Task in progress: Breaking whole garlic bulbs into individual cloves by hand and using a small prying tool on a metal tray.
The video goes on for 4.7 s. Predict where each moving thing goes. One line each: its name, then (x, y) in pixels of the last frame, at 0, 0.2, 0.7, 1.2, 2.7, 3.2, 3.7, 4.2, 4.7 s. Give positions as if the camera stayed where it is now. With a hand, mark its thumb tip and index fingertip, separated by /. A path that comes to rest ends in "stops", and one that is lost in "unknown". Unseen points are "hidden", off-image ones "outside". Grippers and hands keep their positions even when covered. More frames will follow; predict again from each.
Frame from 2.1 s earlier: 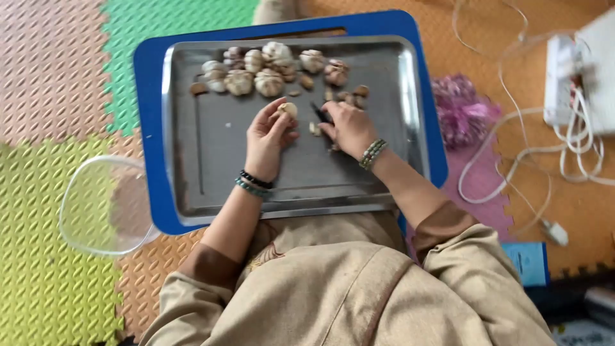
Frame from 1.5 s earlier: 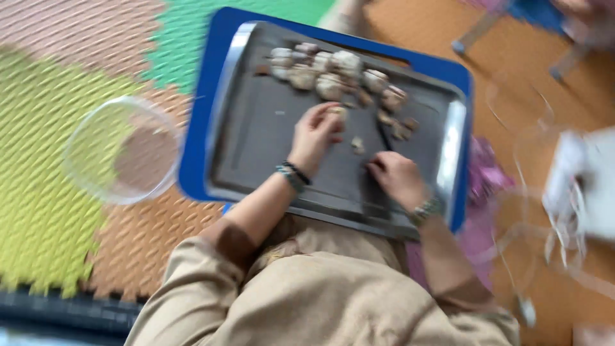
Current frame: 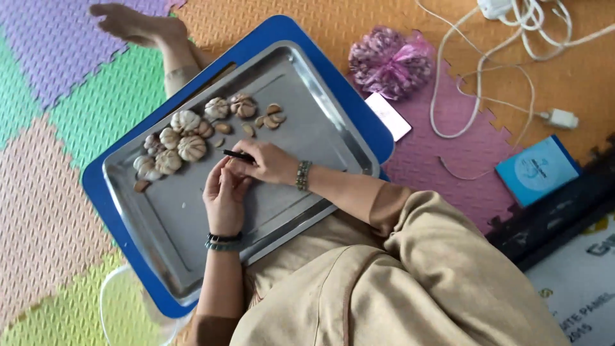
small black-handled knife: (237, 156) (237, 159) (237, 137) (245, 141) (237, 172) (236, 167) (240, 143) (232, 153) (237, 158)
partial garlic bulb: hidden hidden (228, 169) (224, 171) (235, 172) (235, 170) (246, 167) hidden hidden
left hand: (225, 170)/(227, 159) (238, 170)/(228, 160) (225, 170)/(223, 159) (223, 172)/(218, 160) (236, 168)/(245, 160) (231, 170)/(238, 157) (238, 176)/(238, 164) (237, 172)/(236, 169) (239, 173)/(246, 175)
right hand: (231, 165)/(231, 153) (233, 164)/(227, 158) (233, 146)/(236, 155) (234, 167)/(238, 150) (229, 185)/(220, 169) (230, 177)/(237, 166) (239, 144)/(241, 165) (234, 161)/(233, 167) (230, 165)/(234, 169)

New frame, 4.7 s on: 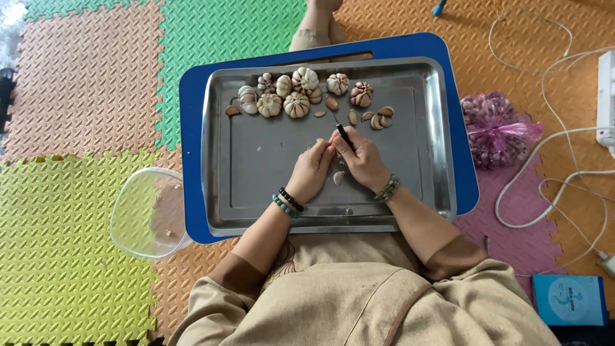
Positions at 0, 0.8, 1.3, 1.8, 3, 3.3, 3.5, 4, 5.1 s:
small black-handled knife: (343, 134) (369, 115) (311, 84) (325, 116) (345, 124) (348, 120) (343, 129) (375, 93) (357, 122)
reddish-brown garlic bulb: (361, 94) (361, 94) (361, 94) (361, 94) (361, 94) (361, 94) (361, 94) (362, 93) (330, 127)
tan garlic clove: (332, 103) (332, 103) (323, 114) (313, 126) hidden hidden hidden hidden hidden
left hand: (332, 147)/(333, 152) (324, 141)/(328, 140) (308, 139)/(309, 127) (312, 129)/(311, 120) (324, 147)/(321, 124) (331, 146)/(329, 133) (325, 143)/(319, 121) (152, 149)/(138, 150) (320, 120)/(326, 113)
right hand: (335, 135)/(332, 141) (343, 133)/(352, 117) (322, 103)/(318, 85) (309, 132)/(315, 123) (318, 137)/(325, 132) (323, 131)/(330, 128) (324, 138)/(327, 130) (361, 104)/(372, 80) (326, 141)/(335, 109)

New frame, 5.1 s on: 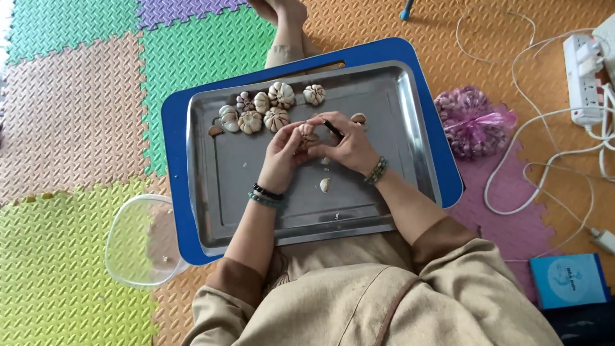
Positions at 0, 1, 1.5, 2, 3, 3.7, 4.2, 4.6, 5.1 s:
small black-handled knife: (332, 128) (332, 131) (334, 133) (335, 136) (334, 125) (336, 128) (339, 127) (351, 116) (336, 128)
reddish-brown garlic bulb: (307, 136) (306, 141) (311, 145) (301, 139) (298, 147) (300, 147) (301, 150) (298, 149) (304, 140)
left hand: (297, 130)/(302, 123) (291, 134)/(302, 123) (296, 138)/(311, 129) (286, 135)/(296, 125) (284, 132)/(296, 130) (309, 143)/(309, 140) (311, 149)/(313, 145) (307, 149)/(309, 143) (305, 146)/(300, 127)
right hand: (304, 150)/(309, 118) (317, 128)/(310, 123) (318, 126)/(312, 125) (307, 141)/(312, 131) (313, 134)/(312, 121) (311, 147)/(311, 131) (310, 154)/(309, 135) (328, 131)/(321, 124) (316, 130)/(314, 125)

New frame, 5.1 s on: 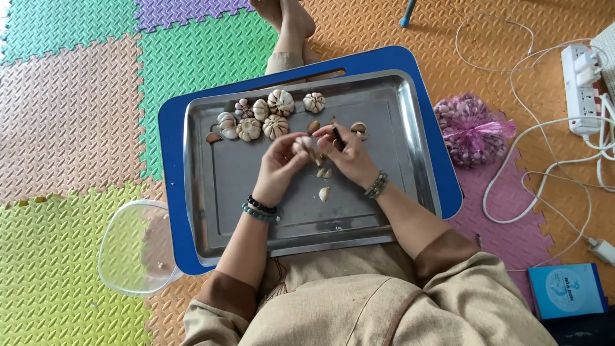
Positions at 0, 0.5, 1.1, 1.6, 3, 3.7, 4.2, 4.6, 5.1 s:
small black-handled knife: (337, 136) (338, 129) (331, 141) (345, 128) (329, 143) (328, 143) (337, 134) (326, 145) (327, 146)
reddish-brown garlic bulb: (305, 147) (309, 148) (310, 151) (302, 147) (308, 154) (311, 147) (317, 140) (310, 148) (313, 156)
left hand: (305, 154)/(300, 134) (301, 147)/(303, 134) (320, 162)/(309, 140) (297, 144)/(298, 127) (318, 163)/(308, 142) (306, 149)/(307, 136) (299, 149)/(305, 133) (310, 152)/(309, 147) (317, 164)/(313, 162)
right hand: (317, 137)/(315, 132) (325, 129)/(316, 136) (313, 138)/(311, 140) (325, 130)/(325, 126) (311, 145)/(310, 140) (303, 151)/(314, 146) (324, 130)/(320, 140) (311, 146)/(311, 140) (314, 148)/(315, 150)

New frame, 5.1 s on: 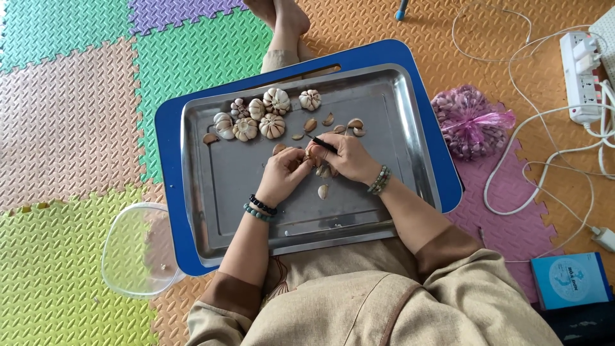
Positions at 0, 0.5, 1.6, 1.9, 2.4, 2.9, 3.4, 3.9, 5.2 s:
small black-handled knife: (322, 143) (328, 134) (319, 143) (331, 129) (353, 109) (338, 128) (327, 140) (327, 140) (335, 128)
small cluster of brown garlic cloves: hidden hidden hidden hidden hidden (329, 129) (311, 139) (311, 144) (316, 139)
left hand: (313, 161)/(310, 159) (307, 150)/(306, 141) (310, 151)/(310, 154) (253, 137)/(257, 137) (146, 247)/(125, 240) (304, 146)/(302, 124) (305, 145)/(302, 138) (309, 149)/(305, 138) (292, 142)/(298, 139)
right hand: (309, 145)/(310, 148) (312, 138)/(311, 136) (310, 146)/(313, 142) (325, 132)/(317, 122) (344, 112)/(340, 106) (323, 124)/(324, 116) (308, 145)/(311, 133) (310, 142)/(311, 131) (319, 130)/(314, 131)

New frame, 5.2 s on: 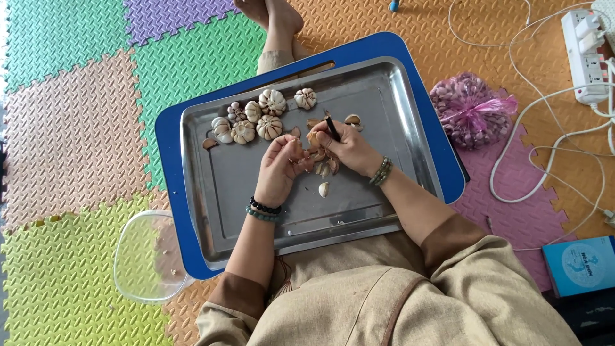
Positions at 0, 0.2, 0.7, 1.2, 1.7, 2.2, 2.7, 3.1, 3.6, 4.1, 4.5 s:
small black-handled knife: (332, 127) (330, 129) (331, 135) (342, 118) (340, 119) (344, 118) (315, 142) (331, 107) (324, 114) (339, 115) (293, 214)
small cluster of brown garlic cloves: (313, 138) (311, 144) (306, 147) (299, 146) (293, 146) hidden hidden hidden hidden hidden hidden
left hand: (290, 143)/(295, 139) (305, 150)/(301, 144) (306, 149)/(311, 152) (295, 144)/(301, 153) (296, 151)/(293, 133) (289, 142)/(298, 135) (290, 143)/(292, 136) (118, 217)/(109, 213) (187, 119)/(191, 112) (233, 154)/(207, 145) (255, 135)/(247, 136)
right hand: (316, 130)/(311, 131) (308, 143)/(309, 139) (307, 145)/(304, 140) (321, 125)/(317, 132) (317, 127)/(313, 122) (316, 129)/(314, 124) (298, 151)/(292, 126) (318, 106)/(316, 122) (309, 117)/(306, 122) (325, 113)/(321, 120) (294, 216)/(286, 206)

